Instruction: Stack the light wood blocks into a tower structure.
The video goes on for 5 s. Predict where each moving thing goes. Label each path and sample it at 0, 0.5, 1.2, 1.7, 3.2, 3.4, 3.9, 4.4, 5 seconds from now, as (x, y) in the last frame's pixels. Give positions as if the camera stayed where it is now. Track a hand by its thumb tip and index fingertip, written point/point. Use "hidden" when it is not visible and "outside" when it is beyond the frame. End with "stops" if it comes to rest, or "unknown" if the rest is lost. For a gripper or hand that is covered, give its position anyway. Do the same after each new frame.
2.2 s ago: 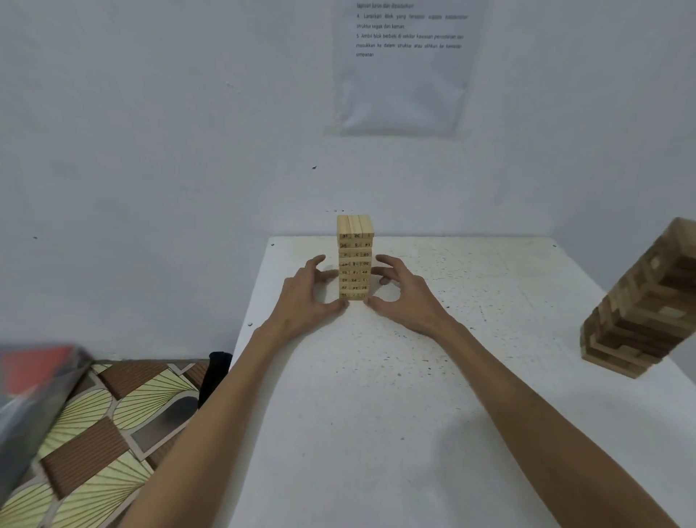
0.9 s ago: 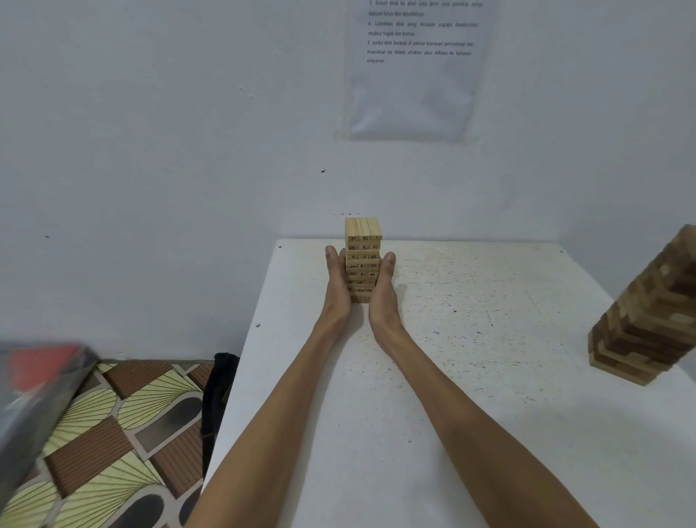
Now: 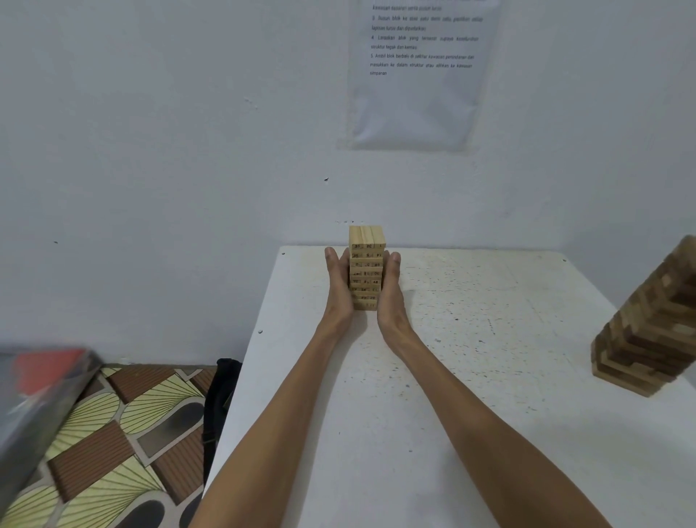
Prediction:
left hand: (329, 248)/(369, 250) (336, 251)/(377, 255) (332, 225)/(358, 230) (338, 227)/(364, 232) (329, 247)/(374, 252) (329, 249)/(368, 253) (329, 245)/(370, 254) (333, 237)/(380, 249) (333, 214)/(360, 227)
right hand: (393, 251)/(362, 249) (385, 253)/(369, 250) (399, 226)/(372, 230) (395, 232)/(351, 242) (399, 251)/(360, 251) (399, 253)/(358, 253) (400, 248)/(362, 251) (396, 244)/(353, 249) (397, 216)/(373, 221)

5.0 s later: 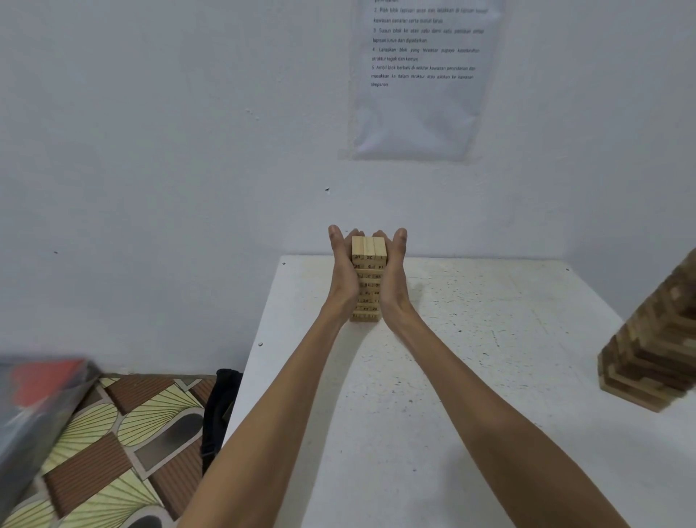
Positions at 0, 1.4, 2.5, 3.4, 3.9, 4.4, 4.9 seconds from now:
left hand: (334, 225)/(361, 238) (331, 262)/(373, 265) (325, 277)/(333, 274) (479, 376)/(469, 349) (581, 407)/(567, 375) (617, 409)/(569, 335) (617, 395)/(575, 314)
right hand: (399, 228)/(374, 232) (397, 263)/(355, 267) (405, 276)/(395, 272) (512, 393)/(516, 373) (646, 445)/(650, 427) (663, 433)/outside (646, 413)/(677, 359)

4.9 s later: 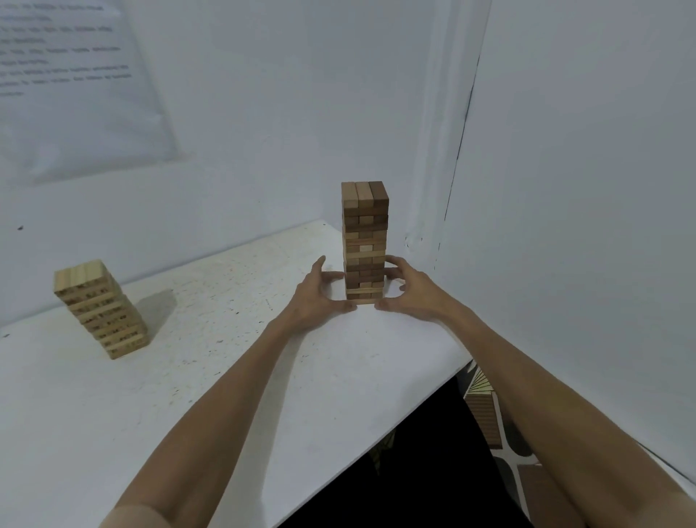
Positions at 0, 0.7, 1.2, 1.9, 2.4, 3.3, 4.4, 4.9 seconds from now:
tall dark wood block tower: (364, 243) (363, 244) (308, 247) (231, 248) (228, 247) (228, 246) (226, 242) (225, 240)
left hand: (356, 304)/(321, 258) (355, 301)/(324, 253) (308, 304)/(271, 259) (243, 304)/(199, 269) (215, 287)/(192, 271) (191, 255)/(234, 251) (164, 222)/(191, 223) (157, 178)/(195, 184)
right hand: (373, 307)/(383, 261) (371, 302)/(382, 257) (326, 303)/(331, 255) (257, 301)/(256, 255) (262, 269)/(260, 255) (256, 234)/(221, 249) (250, 193)/(227, 209) (233, 156)/(207, 175)

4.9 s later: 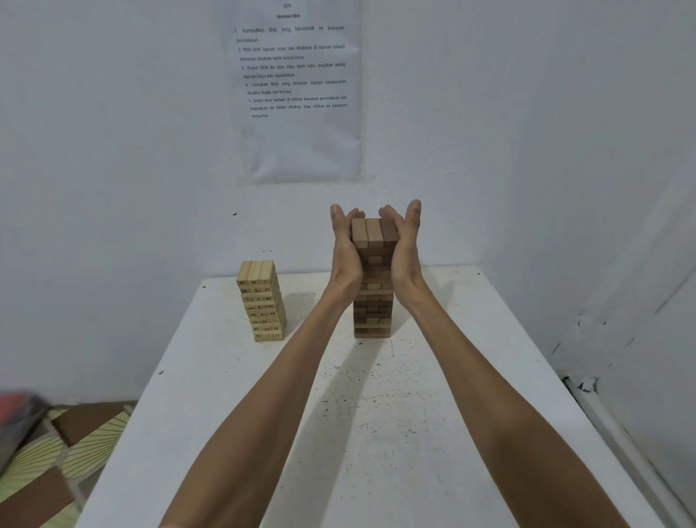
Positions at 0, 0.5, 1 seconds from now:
left hand: (337, 207)/(366, 213) (333, 210)/(362, 213) (336, 254)/(375, 256)
right hand: (412, 201)/(379, 207) (417, 202)/(382, 207) (411, 253)/(370, 254)

